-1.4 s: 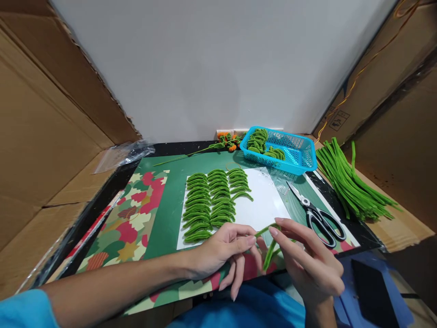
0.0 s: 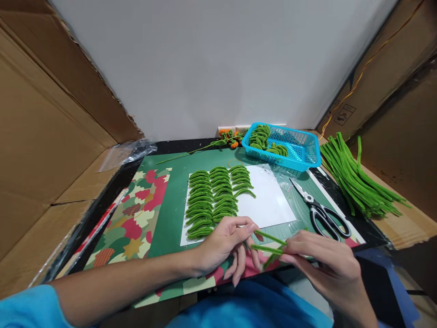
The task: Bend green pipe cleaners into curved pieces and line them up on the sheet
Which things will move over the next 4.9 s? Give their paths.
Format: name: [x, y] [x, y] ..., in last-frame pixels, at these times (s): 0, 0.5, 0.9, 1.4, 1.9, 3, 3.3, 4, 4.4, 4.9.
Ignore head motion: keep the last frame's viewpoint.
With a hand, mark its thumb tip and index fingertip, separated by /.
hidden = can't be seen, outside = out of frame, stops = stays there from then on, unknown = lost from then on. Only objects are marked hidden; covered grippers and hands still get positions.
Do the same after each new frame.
green pipe cleaner: [274, 246] [272, 245] [272, 244] [270, 241] [270, 239] [269, 231] [272, 236] [270, 235] [267, 238] [264, 238]
left hand: [257, 225]/[259, 242] [262, 235]/[255, 246] [263, 233]/[255, 252] [261, 233]/[250, 249] [261, 232]/[251, 250] [257, 229]/[250, 245] [263, 239]/[255, 261] [266, 243]/[254, 261] [270, 249]/[251, 265] [268, 246]/[252, 265]
right hand: [285, 255]/[285, 262] [288, 248]/[284, 258] [287, 249]/[283, 260] [287, 245]/[285, 257] [291, 241]/[285, 254] [283, 232]/[274, 238] [282, 229]/[280, 253] [274, 226]/[270, 224] [271, 228]/[268, 227] [268, 231]/[264, 230]

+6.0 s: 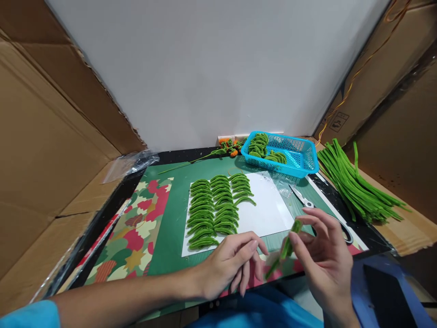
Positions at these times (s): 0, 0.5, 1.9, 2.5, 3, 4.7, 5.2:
black and white scissors: [311, 209] [311, 209] [311, 209] [311, 209] [311, 209] hidden [273, 260]
green pipe cleaner: [291, 239] [272, 265] [266, 252] [268, 249] [261, 246] [239, 192] [238, 197]
left hand: [262, 240]/[266, 258] [266, 247]/[260, 258] [267, 251]/[263, 264] [266, 249]/[263, 259] [255, 234]/[252, 239] [241, 194]/[234, 199] [238, 202]/[238, 202]
right hand: [293, 233]/[299, 215] [268, 271]/[259, 255] [277, 257]/[267, 259] [276, 254]/[271, 254] [277, 248]/[271, 248] unknown

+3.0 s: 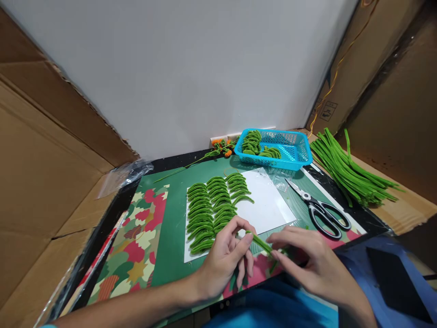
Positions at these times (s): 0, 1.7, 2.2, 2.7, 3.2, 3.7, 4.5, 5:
black and white scissors: [318, 209] hidden [265, 254] [253, 248] [253, 262] [253, 258] [253, 256] [252, 253]
green pipe cleaner: [261, 243] [233, 192] [233, 198] [243, 219] [238, 224] [239, 222] [241, 220] [239, 218]
left hand: [254, 233]/[252, 238] [235, 195]/[229, 200] [233, 203]/[233, 203] [244, 224]/[248, 224] [239, 221]/[250, 221] [238, 221]/[249, 223] [232, 219]/[244, 222] [234, 223]/[247, 219]

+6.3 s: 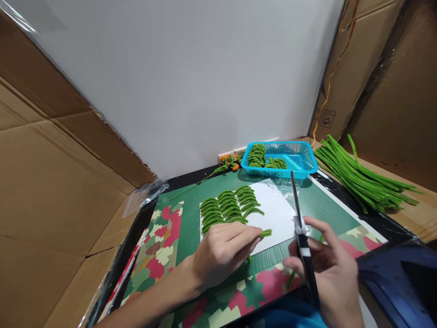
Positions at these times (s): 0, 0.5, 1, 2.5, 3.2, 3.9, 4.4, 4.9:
black and white scissors: [304, 248] [342, 215] [337, 216] [324, 216] stops
green pipe cleaner: [264, 233] [274, 246] [282, 264] [278, 262] [275, 256] [283, 267] [285, 260] [292, 273]
short green pipe cleaner piece: [265, 233] [276, 246] [265, 249] stops
left hand: [258, 239]/[266, 235] [270, 249]/[274, 251] [278, 270]/[282, 273] [278, 262]/[275, 281] [274, 255]/[271, 273] [281, 273]/[278, 287] [282, 266]/[271, 286] [284, 280]/[280, 299]
right hand: [281, 252]/[297, 223] [352, 224]/[342, 207] [354, 230]/[337, 208] [286, 262]/[280, 266] [282, 251]/[279, 263] [282, 261]/[290, 277] [286, 247]/[293, 261] [296, 263]/[308, 279]

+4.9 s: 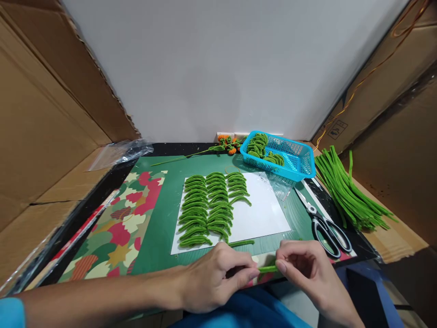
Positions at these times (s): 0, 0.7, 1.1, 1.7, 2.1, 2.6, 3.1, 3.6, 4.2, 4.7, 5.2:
green pipe cleaner: [268, 270] [261, 244] [259, 239] [255, 236] [257, 247] [252, 254] [252, 257] [256, 253] stops
left hand: [259, 276]/[248, 291] [257, 250]/[249, 269] [257, 249]/[244, 267] [255, 243]/[244, 260] [258, 249]/[244, 269] [257, 245]/[250, 260] [256, 248]/[249, 259] [254, 245]/[255, 257] [256, 242]/[247, 254] stops
right hand: [275, 262]/[281, 277] [258, 244]/[252, 248] [256, 243]/[252, 232] [263, 238]/[246, 227] [261, 240]/[248, 234] [260, 258]/[257, 262] [257, 261]/[257, 267] [258, 263]/[262, 268] [261, 255]/[259, 265] stops

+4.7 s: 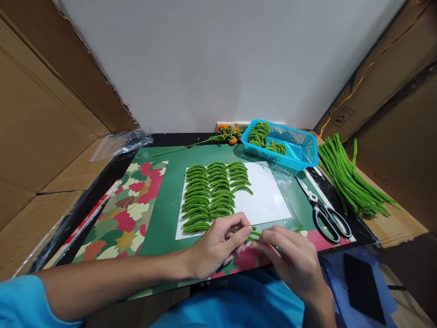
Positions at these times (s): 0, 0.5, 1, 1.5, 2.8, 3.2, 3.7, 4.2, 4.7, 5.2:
green pipe cleaner: [254, 237] [256, 236] [255, 241] [259, 245] stops
left hand: [255, 228]/[246, 240] [257, 230]/[246, 242] [260, 238]/[247, 248] [263, 244]/[251, 253] [267, 250]/[250, 257] [260, 241]/[249, 249] [261, 239]/[251, 247] [261, 241]/[250, 248] [265, 254]/[251, 259] [264, 253]/[255, 254]
right hand: [260, 240]/[257, 248] [262, 240]/[258, 249] [263, 243]/[259, 253] [261, 249]/[264, 258] [266, 250]/[274, 271] [263, 246]/[273, 268] [264, 247]/[269, 263] [259, 252]/[261, 253] [266, 251]/[261, 256] [264, 251]/[262, 255]

